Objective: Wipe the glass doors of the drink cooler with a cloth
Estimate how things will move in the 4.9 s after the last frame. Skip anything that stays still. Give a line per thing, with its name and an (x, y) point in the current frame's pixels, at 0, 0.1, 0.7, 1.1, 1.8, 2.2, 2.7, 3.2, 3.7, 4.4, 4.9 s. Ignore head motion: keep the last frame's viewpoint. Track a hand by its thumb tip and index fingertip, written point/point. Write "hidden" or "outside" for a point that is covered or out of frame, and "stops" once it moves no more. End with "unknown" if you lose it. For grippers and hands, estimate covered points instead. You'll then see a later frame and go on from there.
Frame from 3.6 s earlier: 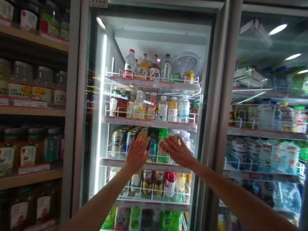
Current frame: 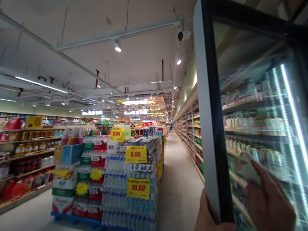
crumpled whitish cloth: (248, 168) (226, 157) (235, 130) (251, 127) (233, 113) (227, 128) (231, 135) (207, 122) (204, 120) (229, 135) (202, 133)
black-framed glass cooler door: (262, 148) (252, 147) (249, 142) (247, 140) (244, 143) (243, 148) (246, 148) (240, 145) (246, 147) (242, 147) (239, 148)
left hand: outside/(219, 189) (227, 214)/(209, 181) (204, 167)/(195, 154) (213, 150)/(213, 138) (211, 149)/(211, 138) (210, 149)/(209, 138) (227, 143)/(224, 132) (211, 127)/(208, 120) (216, 129)/(212, 120) (231, 139)/(231, 130) (211, 144)/(210, 134)
right hand: (245, 177)/(249, 158) (230, 167)/(231, 150) (232, 137)/(235, 126) (245, 135)/(244, 125) (232, 120)/(229, 111) (235, 129)/(232, 120) (227, 144)/(227, 132) (254, 141)/(253, 132) (253, 143)/(253, 133) stops

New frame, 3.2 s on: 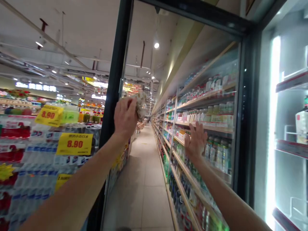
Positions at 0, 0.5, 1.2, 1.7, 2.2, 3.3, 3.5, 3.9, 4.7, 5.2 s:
crumpled whitish cloth: (137, 105) (137, 103) (163, 125) (132, 119) (157, 143) (185, 126) (231, 138) (221, 140) (192, 158) (165, 166)
black-framed glass cooler door: (176, 138) (180, 140) (176, 141) (173, 142) (173, 142) (173, 142) (170, 139) (170, 141) (174, 146) (176, 145)
left hand: (141, 112)/(142, 103) (150, 116)/(148, 104) (163, 131)/(166, 120) (142, 136)/(142, 123) (155, 150)/(160, 139) (155, 148)/(152, 130) (156, 147)/(153, 129) (152, 151)/(150, 138) (152, 151)/(151, 138) (138, 172)/(140, 159)
right hand: (187, 135)/(190, 125) (186, 136)/(189, 126) (187, 136)/(188, 126) (187, 136)/(187, 126) (188, 136)/(188, 127) (184, 132)/(184, 124) (218, 137)/(224, 128) (203, 144)/(209, 135) (186, 167)/(187, 155) (169, 175)/(166, 164)

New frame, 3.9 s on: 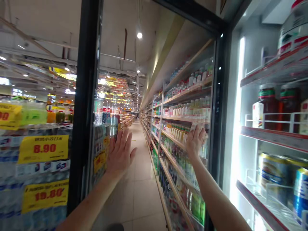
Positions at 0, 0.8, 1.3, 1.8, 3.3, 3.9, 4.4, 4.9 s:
crumpled whitish cloth: (199, 130) (174, 148) (149, 160) (157, 165) (156, 157) (190, 154) (188, 150) (175, 147)
black-framed glass cooler door: (153, 135) (156, 139) (159, 138) (162, 138) (159, 136) (158, 135) (157, 136) (158, 140)
left hand: (135, 147)/(132, 133) (135, 147)/(132, 133) (122, 169)/(122, 156) (120, 168)/(122, 156) (116, 171)/(122, 157) (114, 177)/(119, 161) (114, 178)/(119, 162) (111, 181)/(118, 164)
right hand: (184, 135)/(189, 126) (169, 157)/(169, 147) (153, 167)/(150, 157) (163, 171)/(159, 161) (157, 167)/(153, 157) (178, 161)/(181, 150) (181, 157)/(182, 148) (175, 153)/(174, 145)

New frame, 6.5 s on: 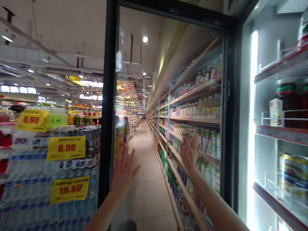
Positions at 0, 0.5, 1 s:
crumpled whitish cloth: (190, 136) (198, 132) (158, 135)
black-framed glass cooler door: (167, 138) (168, 138) (173, 134)
left hand: (138, 163)/(134, 149) (147, 150)/(145, 137) (157, 146)/(156, 133)
right hand: (183, 145)/(182, 136) (187, 140)/(189, 131) (158, 145)/(155, 135)

